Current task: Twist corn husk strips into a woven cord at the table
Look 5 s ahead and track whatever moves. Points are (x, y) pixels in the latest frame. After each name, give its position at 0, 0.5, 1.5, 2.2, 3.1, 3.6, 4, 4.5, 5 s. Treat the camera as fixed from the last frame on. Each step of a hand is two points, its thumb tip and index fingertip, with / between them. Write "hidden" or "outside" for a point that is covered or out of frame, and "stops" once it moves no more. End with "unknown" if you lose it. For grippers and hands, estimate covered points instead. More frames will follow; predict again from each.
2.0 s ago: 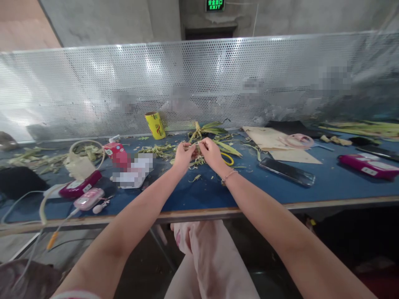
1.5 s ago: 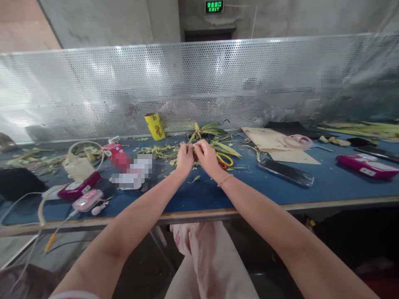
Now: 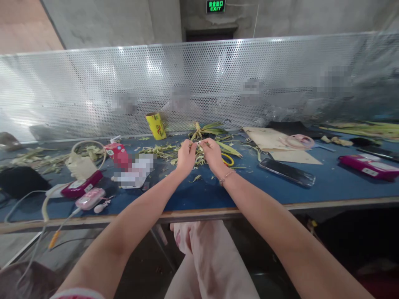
left hand: (195, 144)/(193, 149) (186, 140)/(185, 146) (192, 140)/(191, 146) (194, 143)/(192, 152) (193, 142)/(192, 150) (190, 140)/(189, 149) (193, 141)/(190, 150) (192, 141)/(193, 146) (197, 150)/(195, 152)
right hand: (201, 142)/(201, 146) (197, 142)/(199, 146) (197, 147)/(197, 153) (196, 145)/(199, 151) (198, 142)/(201, 150) (207, 137)/(197, 145) (198, 153)/(193, 147) (198, 149)/(196, 148) (200, 150)/(197, 149)

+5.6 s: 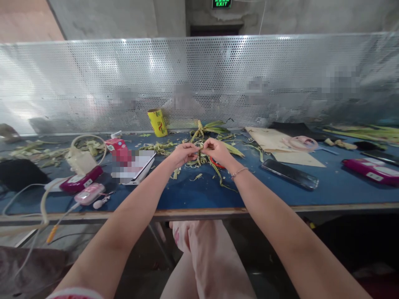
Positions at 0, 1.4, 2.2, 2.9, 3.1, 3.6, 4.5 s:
right hand: (201, 151)/(206, 149) (203, 149)/(207, 146) (197, 152)/(196, 152) (200, 146)/(201, 145) (202, 143)/(204, 143) (203, 143)/(202, 144) (200, 146)/(202, 151)

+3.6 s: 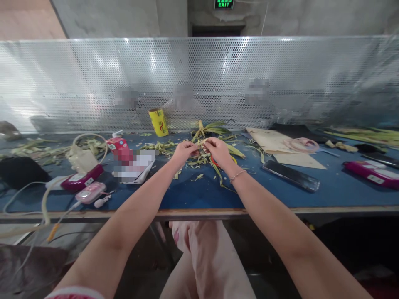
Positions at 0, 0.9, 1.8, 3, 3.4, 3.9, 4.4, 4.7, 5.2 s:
left hand: (201, 146)/(196, 149) (201, 153)/(200, 155) (201, 146)/(202, 153) (204, 151)/(202, 157) (203, 148)/(202, 153) (202, 147)/(199, 149) stops
right hand: (204, 143)/(203, 144) (202, 147)/(203, 151) (202, 149)/(202, 146) (203, 147)/(200, 149) (201, 148)/(201, 146) (201, 150)/(201, 145) (202, 151)/(201, 146) (203, 149)/(204, 144) (203, 148)/(204, 142)

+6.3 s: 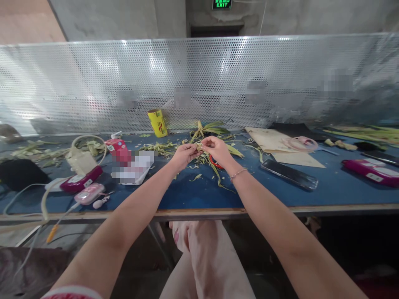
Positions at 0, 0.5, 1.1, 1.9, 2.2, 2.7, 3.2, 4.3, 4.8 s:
right hand: (201, 147)/(203, 143) (200, 148)/(202, 144) (200, 147)/(198, 144) (200, 147)/(200, 145) (201, 147)/(202, 144) (201, 146)/(202, 144) (201, 145)/(202, 143) (205, 139)/(207, 147) (202, 144)/(203, 149)

